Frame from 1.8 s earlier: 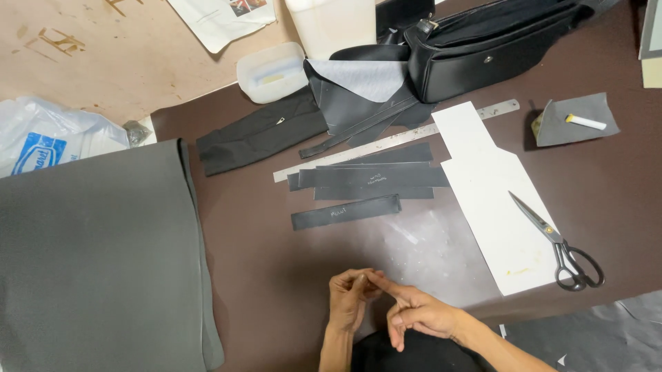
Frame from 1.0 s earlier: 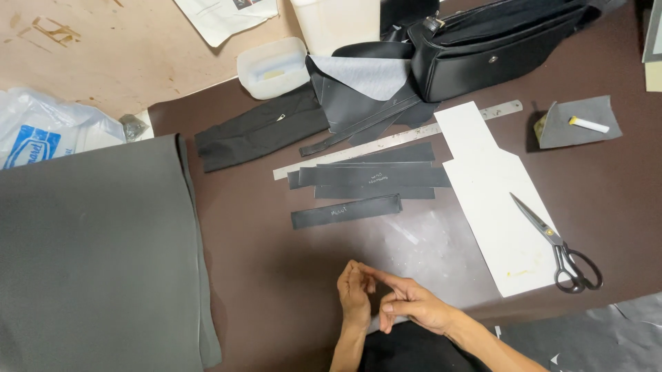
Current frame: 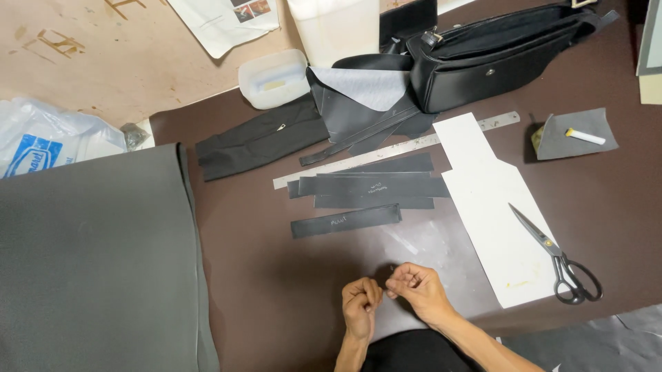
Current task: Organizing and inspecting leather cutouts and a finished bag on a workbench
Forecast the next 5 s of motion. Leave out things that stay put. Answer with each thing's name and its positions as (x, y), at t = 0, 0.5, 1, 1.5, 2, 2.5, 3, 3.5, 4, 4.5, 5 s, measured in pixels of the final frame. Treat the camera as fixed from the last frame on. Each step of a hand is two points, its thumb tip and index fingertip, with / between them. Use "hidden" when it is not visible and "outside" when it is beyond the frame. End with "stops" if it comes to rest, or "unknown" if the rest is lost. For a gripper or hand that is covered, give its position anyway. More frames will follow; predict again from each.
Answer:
wide black leather panel: (373, 200) (373, 200) (373, 200) (359, 192) (354, 188) (358, 186) (358, 186) (360, 182) (374, 188) (378, 194) (387, 246)
long black leather strip: (373, 187) (373, 187) (369, 181) (358, 175) (352, 169) (372, 142) (378, 147) stops
left hand: (374, 300)/(371, 307) (338, 240)/(348, 252) (320, 201)/(310, 197) (321, 191)/(314, 189) (318, 195)/(309, 187) (317, 195)/(309, 188) (318, 196)/(310, 189) (309, 195)/(311, 192) (316, 202)/(316, 199) (313, 210)/(317, 205) (330, 274)/(331, 281)
right hand: (387, 283)/(391, 283) (406, 244)/(407, 242) (427, 205)/(444, 197) (415, 202)/(425, 184) (408, 186)/(412, 180) (423, 166)/(426, 150) (410, 189)/(417, 167) (414, 185)/(415, 180) (443, 187)/(443, 182) (450, 190)/(450, 184) (444, 230)/(451, 233)

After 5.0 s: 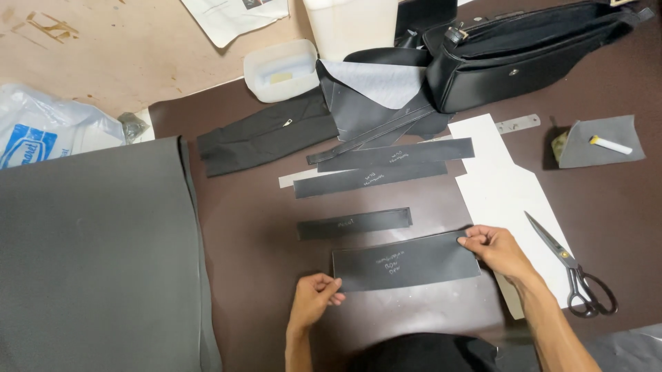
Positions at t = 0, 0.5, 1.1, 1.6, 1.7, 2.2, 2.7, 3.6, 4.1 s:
wide black leather panel: (404, 262) (401, 283) (422, 289) stops
black leather handbag: (515, 59) (515, 59) (515, 59) (517, 58) (526, 57) (541, 113) (534, 217) (521, 200) (520, 199)
left hand: (340, 282)/(341, 290) (335, 290)/(338, 309) (327, 288)/(328, 301) (322, 289)/(326, 304) (322, 288)/(325, 301) (410, 243)/(364, 204) (603, 288)/(485, 210) (553, 246)/(503, 192) (561, 257)/(500, 204)
right hand: (459, 241)/(466, 244) (452, 240)/(459, 243) (511, 110)/(522, 83) (501, 68)/(510, 53) (511, 58)/(526, 40) (641, 23)/(633, 51) (557, 165)/(551, 178) (578, 187)/(567, 191) (580, 187)/(570, 191)

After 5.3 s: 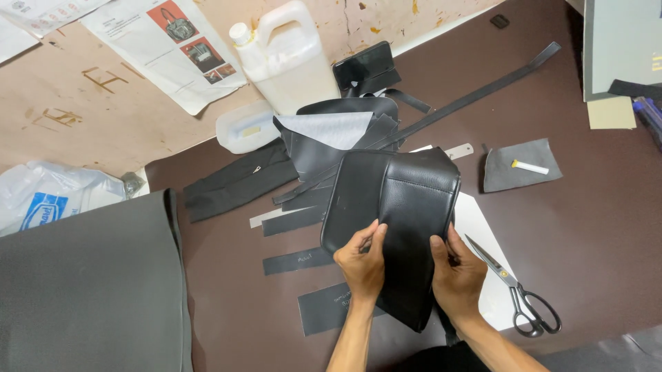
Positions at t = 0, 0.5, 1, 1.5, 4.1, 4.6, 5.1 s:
black leather handbag: (395, 227) (393, 228) (393, 223) (390, 228) (477, 19) (500, 41) (477, 59)
left hand: (383, 229)/(378, 221) (371, 225)/(371, 221) (444, 267)/(373, 207) (412, 265)/(361, 216) unknown
right hand: (435, 238)/(435, 229) (429, 242)/(443, 224) (452, 237)/(438, 216) (464, 223)/(469, 203) (460, 26)/(451, 16) (471, 55)/(461, 47) (460, 75)/(455, 36)

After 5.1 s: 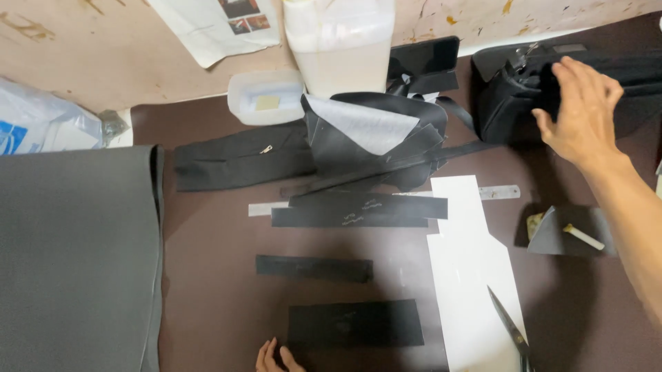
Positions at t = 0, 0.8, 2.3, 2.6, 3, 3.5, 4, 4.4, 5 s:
short narrow black leather strip: (314, 269) (308, 269) (229, 132) (242, 163) (242, 163) (242, 163) hidden hidden hidden
black-handled scissors: (519, 341) (519, 341) (519, 341) (519, 341) (519, 341) (526, 337) (607, 317) (607, 304) (608, 307)
right hand: (541, 114)/(556, 68) (345, 274)/(350, 250) (261, 95)/(260, 73) (397, 249)/(393, 243) (489, 355)/(503, 333) (527, 350)/(523, 330) (607, 336)/(606, 314) (610, 318)/(610, 297) (608, 323)/(612, 302)

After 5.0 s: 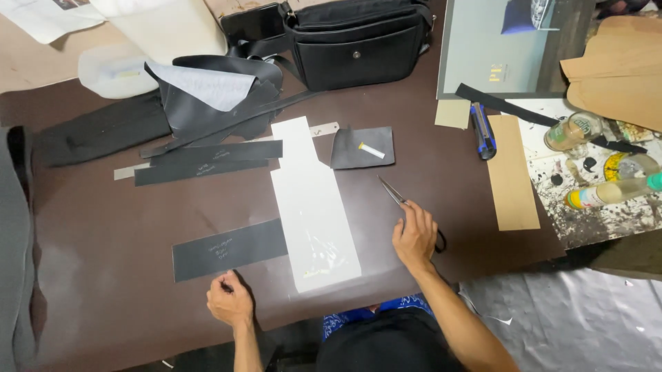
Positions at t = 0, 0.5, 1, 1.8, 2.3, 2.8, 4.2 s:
white card template: (313, 206) (313, 206) (313, 206) (313, 206) (313, 206) (296, 210) (249, 209)
bunch of brown cardboard patterns: (618, 74) (618, 74) (618, 74) (630, 60) (641, 55) (642, 79) outside
left hand: (229, 270)/(231, 277) (265, 285)/(265, 285) (271, 288)/(271, 285) (321, 205)/(279, 217) (334, 196)/(290, 185) (336, 237)/(303, 218) (276, 254)/(265, 241)
right hand: (402, 220)/(402, 204) (411, 231)/(416, 201) (435, 227)/(424, 205) (624, 78)/(608, 40) (628, 65)/(618, 52) (656, 103)/(661, 93) outside

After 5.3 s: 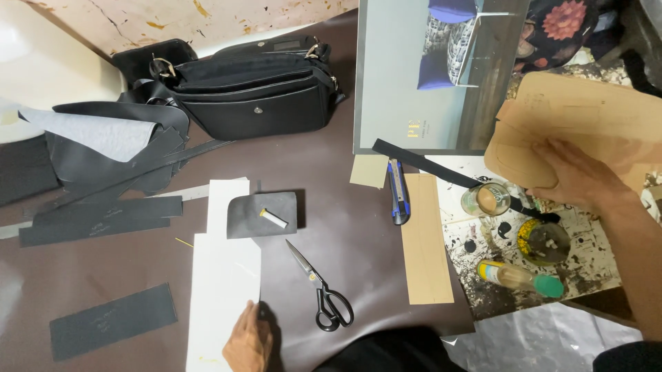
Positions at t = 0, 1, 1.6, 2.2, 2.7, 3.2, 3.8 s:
white card template: (225, 279) (194, 278) (195, 276) (195, 274) (196, 273) (197, 272) (213, 271)
bunch of brown cardboard patterns: (579, 132) (580, 121) (579, 125) (579, 132) (619, 124) outside (572, 104)
left hand: (266, 330)/(255, 303) (233, 336)/(217, 316) (230, 336)/(216, 316) (222, 329)/(218, 317) (224, 332)/(217, 316) (220, 332)/(216, 318) (234, 328)/(235, 318)
right hand: (530, 193)/(535, 144) (586, 149)/(592, 143) (574, 133)/(569, 132) (533, 166)/(539, 168) outside outside (649, 142)/outside

